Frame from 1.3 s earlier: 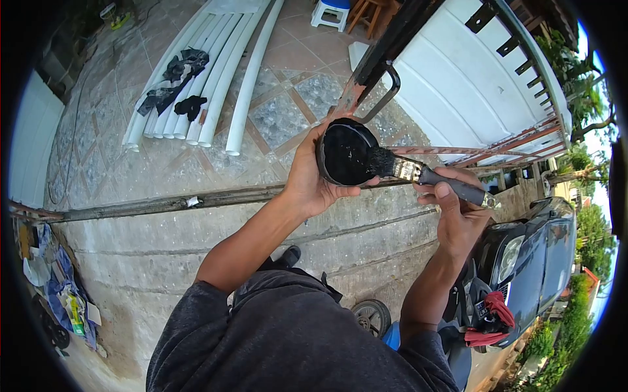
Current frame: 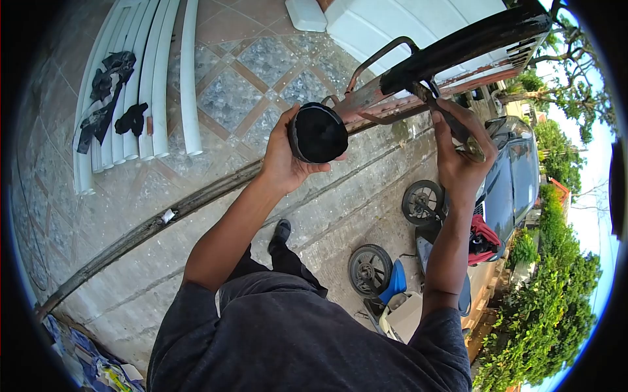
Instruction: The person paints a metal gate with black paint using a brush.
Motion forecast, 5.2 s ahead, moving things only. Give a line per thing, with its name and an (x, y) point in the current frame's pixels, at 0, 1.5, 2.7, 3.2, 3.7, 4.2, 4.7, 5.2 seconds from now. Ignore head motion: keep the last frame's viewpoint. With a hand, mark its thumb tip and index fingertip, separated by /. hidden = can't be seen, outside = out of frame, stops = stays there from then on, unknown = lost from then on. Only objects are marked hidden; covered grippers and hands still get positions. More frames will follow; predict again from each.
small round can of black paint: (317, 133) (295, 127) (307, 138) (303, 145) (304, 144) (291, 149) (303, 152) (310, 142)
paintbrush with gray and gold handle: (446, 117) (378, 83) (386, 45) (391, 129) (405, 119) (431, 94) (402, 138) (403, 128)
left hand: (292, 107)/(332, 116) (269, 96)/(310, 110) (282, 107)/(323, 122) (275, 113)/(319, 125) (274, 114)/(319, 123) (263, 120)/(310, 132) (279, 123)/(325, 131) (294, 117)/(334, 121)
right hand: (436, 117)/(440, 103) (375, 86)/(378, 81) (393, 40)/(401, 42) (387, 129)/(381, 114) (403, 116)/(400, 104) (421, 92)/(424, 85) (399, 133)/(400, 135) (400, 124)/(405, 124)

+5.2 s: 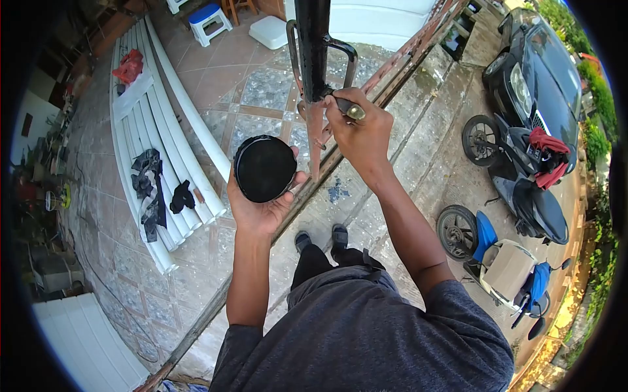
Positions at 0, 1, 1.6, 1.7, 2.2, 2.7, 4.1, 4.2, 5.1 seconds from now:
small round can of black paint: (264, 169) (229, 142) (236, 138) (239, 140) (236, 146) (231, 144) (216, 155) (214, 156) (219, 155)
paintbrush with gray and gold handle: (341, 103) (414, 73) (391, 110) (399, 117) (390, 103) (333, 138) (282, 82) (271, 71) (286, 79)
left hand: (237, 160)/(277, 139) (208, 124)/(250, 119) (217, 121)/(263, 115) (220, 123)/(265, 118) (220, 128)/(262, 123) (221, 128)/(256, 122) (194, 139)/(225, 134) (192, 140)/(222, 136) (194, 140)/(228, 136)
right hand: (333, 102)/(340, 99) (416, 65)/(418, 61) (401, 112)/(400, 103) (408, 121)/(407, 111) (395, 114)/(397, 101) (329, 134)/(336, 121) (275, 81)/(280, 77) (258, 72)/(269, 72) (282, 88)/(277, 83)

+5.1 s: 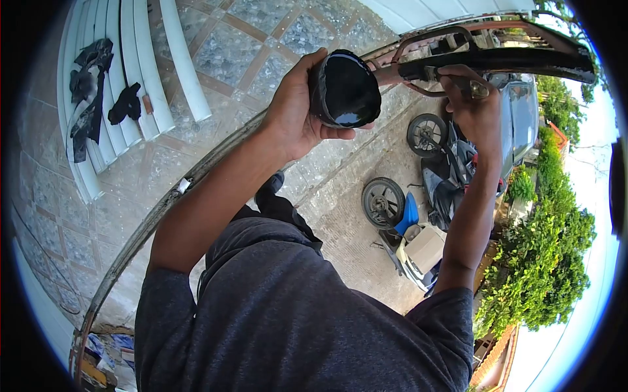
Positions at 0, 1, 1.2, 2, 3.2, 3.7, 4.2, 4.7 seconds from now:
small round can of black paint: (344, 89) (360, 99) (357, 104) (401, 138) (438, 149) (437, 155) (448, 154) (446, 144)
paintbrush with gray and gold handle: (458, 82) (503, 162) (501, 139) (461, 75) (447, 54) (497, 63) (500, 70) (522, 101)
left hand: (319, 50)/(360, 73) (342, 62)/(386, 88) (343, 75)/(379, 90) (400, 124)/(406, 111) (441, 149)/(434, 122) (439, 158)/(434, 131) (449, 159)/(445, 132) (442, 149)/(450, 125)
right hand: (447, 81)/(443, 72) (506, 166)/(506, 158) (505, 140)/(502, 133) (460, 79)/(453, 76) (448, 60)/(443, 56) (499, 73)/(491, 65) (505, 79)/(493, 76) (524, 102)/(521, 98)

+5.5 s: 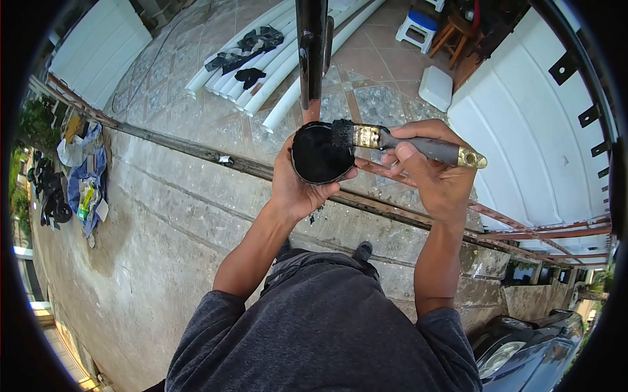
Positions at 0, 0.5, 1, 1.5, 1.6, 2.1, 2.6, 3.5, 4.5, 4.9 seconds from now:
small round can of black paint: (322, 153) (325, 144) (294, 155) (279, 159) (279, 159) (274, 161) (277, 156) (273, 161) (269, 164) (267, 165)
paintbrush with gray and gold handle: (407, 144) (408, 140) (372, 89) (357, 87) (339, 89) (336, 68) (358, 47) (368, 45) (392, 86) (367, 83)
left hand: (299, 132)/(342, 137) (301, 124)/(348, 130) (272, 139)/(314, 134) (260, 146)/(295, 134) (260, 146)/(297, 135) (255, 147)/(292, 136) (259, 142)/(297, 132) (254, 146)/(291, 135) (252, 150)/(286, 138) (249, 150)/(285, 141)
right hand: (397, 148)/(393, 136) (412, 142)/(404, 127) (366, 97)/(359, 83) (348, 90)/(341, 80) (336, 90)/(328, 81) (332, 74)/(322, 64) (347, 55)/(340, 46) (363, 43)/(364, 48) (391, 81)/(385, 82) (360, 83)/(357, 87)

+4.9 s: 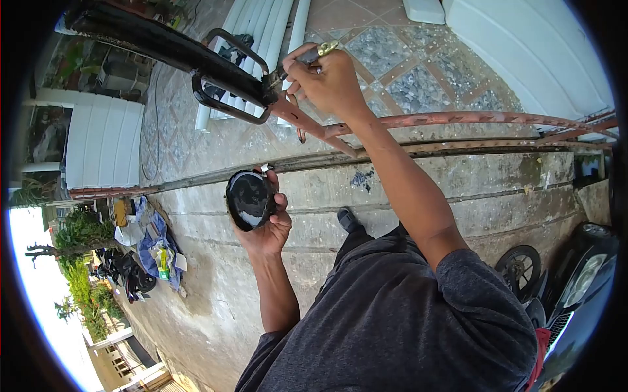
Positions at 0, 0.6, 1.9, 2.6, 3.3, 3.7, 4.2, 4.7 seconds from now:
small round can of black paint: (251, 199) (250, 201) (232, 199) (214, 187) (208, 188) (215, 181) (197, 169) (195, 164)
paintbrush with gray and gold handle: (298, 62) (296, 66) (283, 128) (183, 120) (180, 139) (158, 132) (198, 98) (215, 83)
left hand: (229, 194)/(257, 167) (229, 196)/(255, 168) (213, 198)/(228, 178) (195, 183)/(214, 172) (192, 184)/(209, 176) (198, 181)/(217, 170) (183, 163)/(199, 154) (183, 154)/(198, 150)
right hand: (290, 68)/(292, 72) (288, 69)/(288, 72) (288, 132)/(279, 113) (182, 127)/(188, 117) (178, 143)/(181, 134) (155, 141)/(161, 123) (195, 106)/(203, 92) (212, 91)/(221, 80)

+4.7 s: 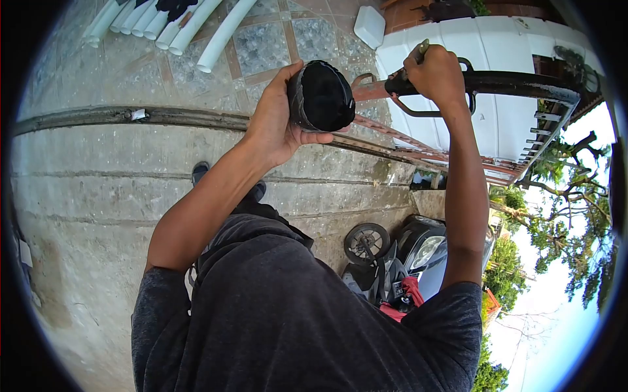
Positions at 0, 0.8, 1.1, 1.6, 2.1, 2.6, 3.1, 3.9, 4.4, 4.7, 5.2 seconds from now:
small round can of black paint: (321, 97) (336, 97) (333, 97) (339, 99) (340, 105) (328, 103) (330, 106) (346, 110) (356, 82) (350, 60) (341, 39)
paintbrush with gray and gold handle: (414, 57) (496, 98) (473, 74) (548, 83) (578, 111) (546, 134) (516, 132) (517, 145) (525, 136) (543, 146) (548, 167)
left hand: (298, 64)/(334, 82) (316, 59)/(354, 85) (315, 60)/(353, 86) (322, 59)/(360, 91) (323, 64)/(363, 96) (312, 65)/(351, 95) (315, 67)/(355, 99) (341, 82)/(366, 97) (347, 46)/(379, 76) (343, 22)/(375, 59) (342, 5)/(369, 48)
right hand: (411, 60)/(418, 60) (488, 92)/(487, 89) (466, 74)/(467, 75) (542, 79)/(541, 80) (573, 108)/(572, 103) (535, 139)/(551, 121) (518, 130)/(515, 122) (522, 140)/(514, 138) (525, 127)/(517, 133) (549, 131)/(536, 136) (557, 159)/(546, 159)

